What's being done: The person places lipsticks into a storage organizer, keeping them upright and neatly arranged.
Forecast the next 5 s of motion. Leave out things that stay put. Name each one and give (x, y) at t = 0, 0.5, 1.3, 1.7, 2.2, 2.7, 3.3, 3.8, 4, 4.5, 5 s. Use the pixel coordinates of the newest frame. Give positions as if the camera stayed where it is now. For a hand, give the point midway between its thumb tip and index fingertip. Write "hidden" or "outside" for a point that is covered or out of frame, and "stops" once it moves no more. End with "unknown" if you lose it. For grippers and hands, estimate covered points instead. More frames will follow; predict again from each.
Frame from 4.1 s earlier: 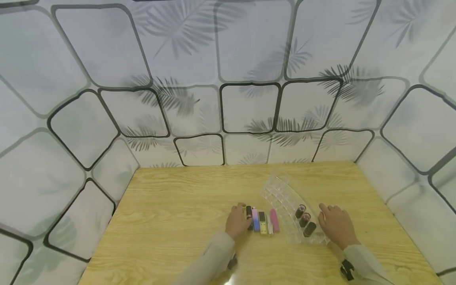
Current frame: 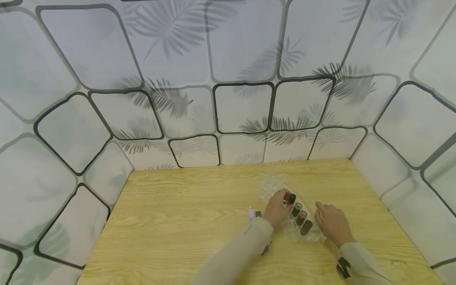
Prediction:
pink and blue gradient lipstick: (252, 215) (252, 215) (252, 215) (252, 215) (251, 220) (248, 221) (249, 215) (248, 209) (250, 208) (256, 208) (263, 197)
left hand: (292, 200) (292, 201) (262, 201) (248, 208) (250, 214) (248, 214) (249, 214) (252, 202) (255, 203) (258, 204) (265, 194)

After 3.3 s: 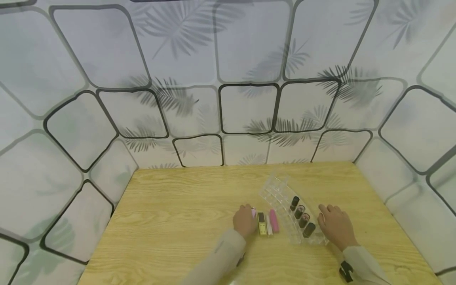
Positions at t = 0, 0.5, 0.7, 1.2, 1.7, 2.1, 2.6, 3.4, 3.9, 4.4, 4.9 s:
pink and blue gradient lipstick: (253, 215) (252, 208) (255, 208) (261, 207) (268, 197) (282, 190) (286, 190) (287, 195) stops
left hand: (252, 214) (255, 203) (258, 204) (262, 204) (269, 195) (283, 188) (288, 187) (290, 193) (289, 194) (275, 195) (262, 207)

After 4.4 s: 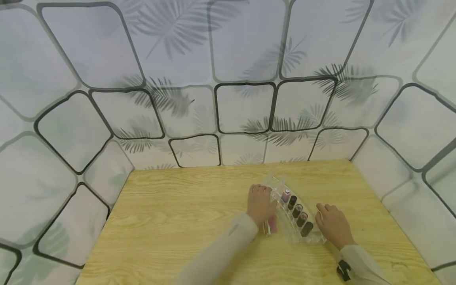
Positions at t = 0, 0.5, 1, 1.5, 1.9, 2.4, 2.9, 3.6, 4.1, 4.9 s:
black and gold square lipstick: (265, 229) (265, 229) (260, 220) (258, 219) (258, 218) (255, 214) (257, 210) (261, 199) (275, 183) (280, 183)
left hand: (272, 195) (259, 207) (259, 217) (256, 216) (256, 215) (254, 212) (258, 206) (263, 198) (277, 182) (282, 182)

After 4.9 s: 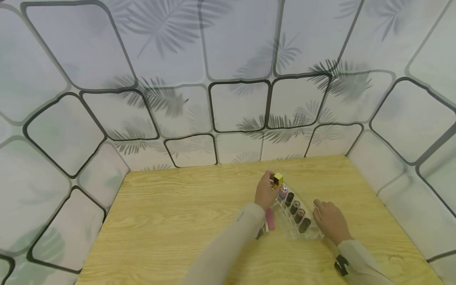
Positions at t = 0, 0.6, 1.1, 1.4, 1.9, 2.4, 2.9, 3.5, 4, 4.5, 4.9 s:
slim white and metallic lipstick: (266, 225) (266, 225) (266, 225) (266, 225) (266, 225) (266, 225) (266, 225) (266, 225) (263, 218) (261, 216) (260, 214)
left hand: (279, 180) (278, 182) (278, 185) (278, 185) (277, 185) (273, 185) (264, 187) (262, 208) (263, 212) (260, 207) (261, 209)

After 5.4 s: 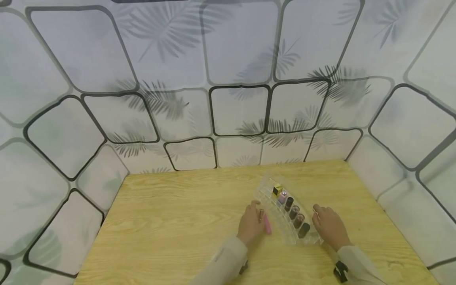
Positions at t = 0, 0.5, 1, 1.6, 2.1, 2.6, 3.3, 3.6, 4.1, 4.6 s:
slim white and metallic lipstick: (259, 211) (259, 214) (258, 214) (257, 211) (257, 206) (260, 188) (268, 177) (269, 177) (269, 183) (270, 185)
left hand: (262, 208) (263, 214) (264, 215) (263, 211) (262, 206) (265, 187) (274, 178) (274, 178) (273, 182) (272, 184)

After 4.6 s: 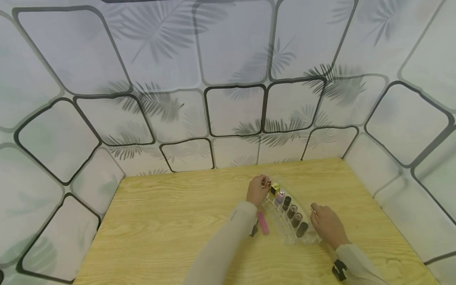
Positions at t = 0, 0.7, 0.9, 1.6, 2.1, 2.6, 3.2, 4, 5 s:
bright pink lipstick: (263, 223) (263, 223) (263, 223) (263, 223) (262, 218) (261, 212) (256, 186) (259, 175) (261, 180)
left hand: (270, 184) (268, 189) (268, 190) (260, 213) (261, 221) (261, 204) (257, 184) (261, 174) (262, 179)

